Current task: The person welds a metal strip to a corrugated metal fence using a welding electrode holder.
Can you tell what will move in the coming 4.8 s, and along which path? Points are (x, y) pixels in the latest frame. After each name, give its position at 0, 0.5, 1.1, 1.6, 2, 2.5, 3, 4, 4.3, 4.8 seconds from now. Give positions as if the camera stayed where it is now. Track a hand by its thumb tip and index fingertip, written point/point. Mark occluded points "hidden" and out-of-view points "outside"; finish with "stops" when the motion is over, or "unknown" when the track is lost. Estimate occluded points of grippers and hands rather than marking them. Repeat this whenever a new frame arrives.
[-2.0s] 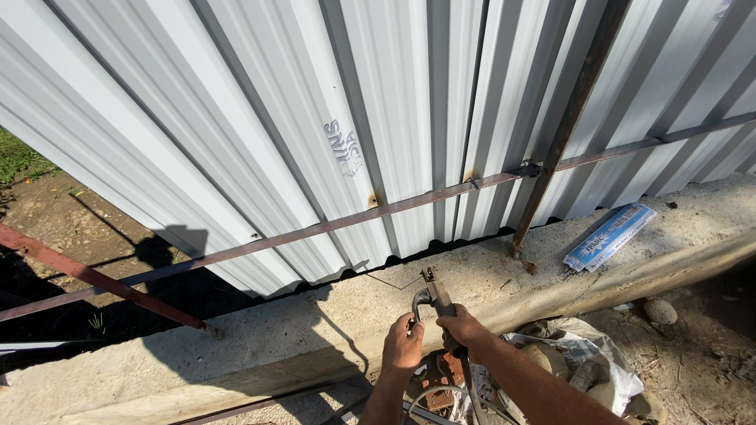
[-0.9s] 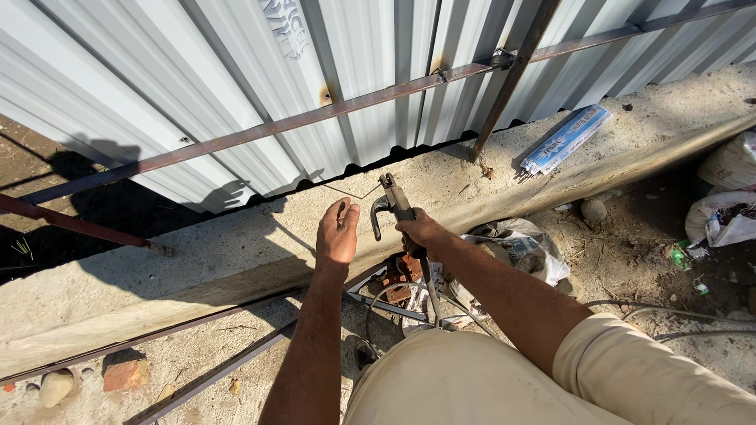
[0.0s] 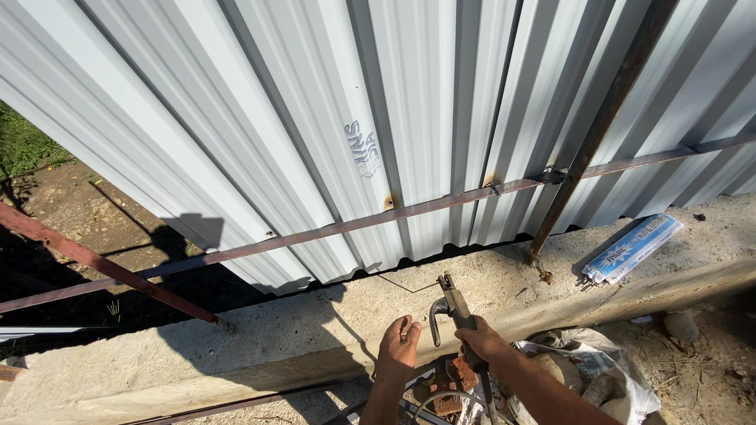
welding electrode holder with rod: (459, 312) (462, 312) (464, 312) (477, 320) (477, 321) (512, 312) (532, 305) (543, 285) stops
left hand: (418, 323)/(398, 319) (405, 347)/(399, 343) (404, 346)/(397, 343) (375, 346)/(365, 342) (373, 344)/(366, 341) (364, 332)/(365, 330) (385, 286)/(382, 283) (425, 289)/(416, 284) (420, 304)/(410, 300) (420, 311)/(410, 307)
right hand: (458, 333)/(466, 325) (459, 334)/(466, 326) (462, 333)/(468, 328) (478, 342)/(487, 331) (478, 342)/(480, 339) (542, 358)/(532, 321) (542, 344)/(535, 309) (554, 315)/(546, 306) stops

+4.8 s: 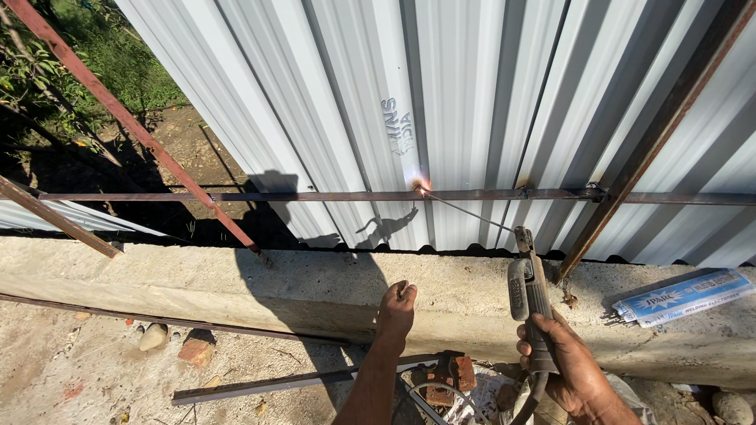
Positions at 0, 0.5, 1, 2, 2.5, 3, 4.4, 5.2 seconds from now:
welding electrode holder with rod: (533, 289) (535, 287) (495, 311) (420, 311) (411, 308) (413, 305) (416, 307) (440, 310)
left hand: (412, 286)/(408, 282) (416, 285)/(411, 282) (406, 292)/(405, 288) (374, 273)/(377, 270) stops
right hand: (535, 317)/(530, 313) (539, 314)/(531, 311) (501, 365)/(516, 316) (413, 364)/(443, 317) (402, 364)/(433, 314) (404, 360)/(434, 314) (407, 366)/(437, 316) (422, 369)/(459, 323)

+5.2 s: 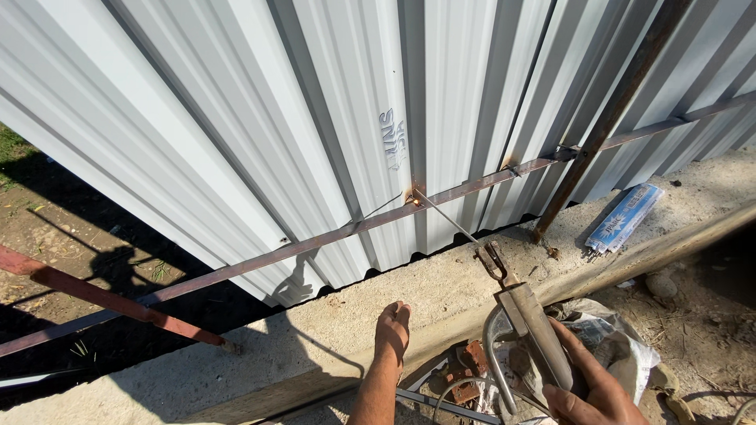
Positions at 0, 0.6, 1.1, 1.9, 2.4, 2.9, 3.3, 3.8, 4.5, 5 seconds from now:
welding electrode holder with rod: (524, 316) (573, 281) (580, 268) (567, 264) (585, 284) (533, 241) (497, 211) (471, 206) (460, 218) (472, 285)
left hand: (406, 305)/(399, 301) (419, 305)/(410, 304) (434, 308)/(436, 311) (440, 304)/(424, 306) (438, 306)/(426, 306) (431, 319)/(420, 320) (396, 342)/(388, 341) (353, 338)/(349, 335) (353, 340)/(347, 337) (364, 334)/(360, 331)
right hand: (548, 388)/(548, 322) (605, 329)/(585, 289) (615, 306)/(577, 276) (604, 298)/(572, 270) (627, 327)/(603, 292) unknown

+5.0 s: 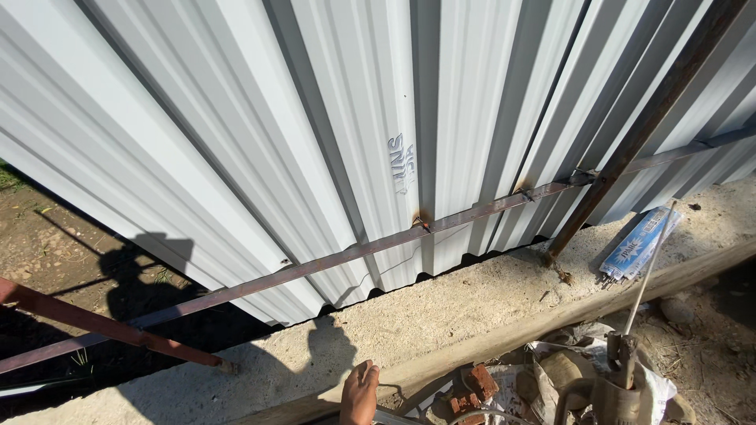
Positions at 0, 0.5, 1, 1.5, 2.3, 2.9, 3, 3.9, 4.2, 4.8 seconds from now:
welding electrode holder with rod: (491, 318) (502, 386) (501, 381) (501, 382) (505, 387) (463, 377) (459, 376) (439, 366) (432, 360) (415, 363)
left hand: (374, 366)/(370, 360) (405, 377)/(399, 371) (398, 379)/(394, 370) (396, 377)/(393, 366) (389, 378)/(382, 371) (348, 392)/(342, 384) (345, 390)/(339, 382) (317, 375)/(315, 367) (302, 342)/(311, 346) (307, 351)/(317, 355)

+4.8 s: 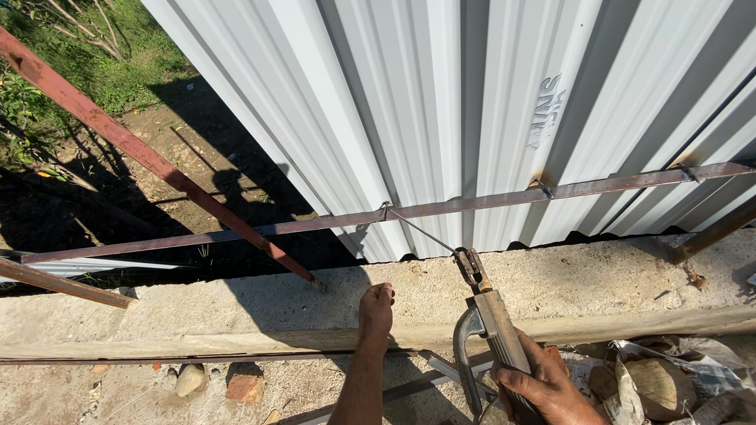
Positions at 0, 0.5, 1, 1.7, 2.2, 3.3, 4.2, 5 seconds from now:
welding electrode holder with rod: (494, 319) (488, 318) (485, 317) (485, 320) (482, 316) (372, 338) (320, 337) (318, 320)
left hand: (387, 284)/(394, 290) (386, 286)/(392, 290) (385, 284)/(391, 285) (389, 269)/(384, 269) (395, 278)/(391, 275) (339, 335)/(370, 336) (309, 324)/(334, 345) unknown
right hand: (503, 370)/(502, 329) (496, 370)/(493, 328) (493, 369)/(490, 327) (491, 370)/(490, 328) (487, 368)/(480, 327) (370, 396)/(390, 334) (303, 388)/(345, 333) (294, 366)/(342, 322)

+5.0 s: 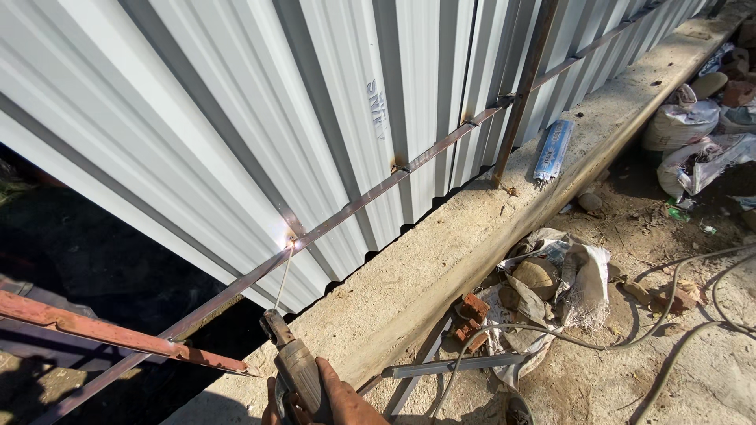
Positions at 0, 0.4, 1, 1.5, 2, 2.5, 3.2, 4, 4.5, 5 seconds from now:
welding electrode holder with rod: (299, 366) (335, 377) (413, 263) (326, 269) (329, 259) (317, 260) (343, 278) (325, 421) (308, 420) (308, 421)
right hand: (301, 423)/(322, 354) outside/(357, 367) (380, 287)/(391, 266) (304, 287)/(319, 267) (311, 274)/(326, 253) (300, 275)/(308, 267) (319, 298)/(343, 280) outside/(349, 415) outside/(327, 419) outside/(332, 415)

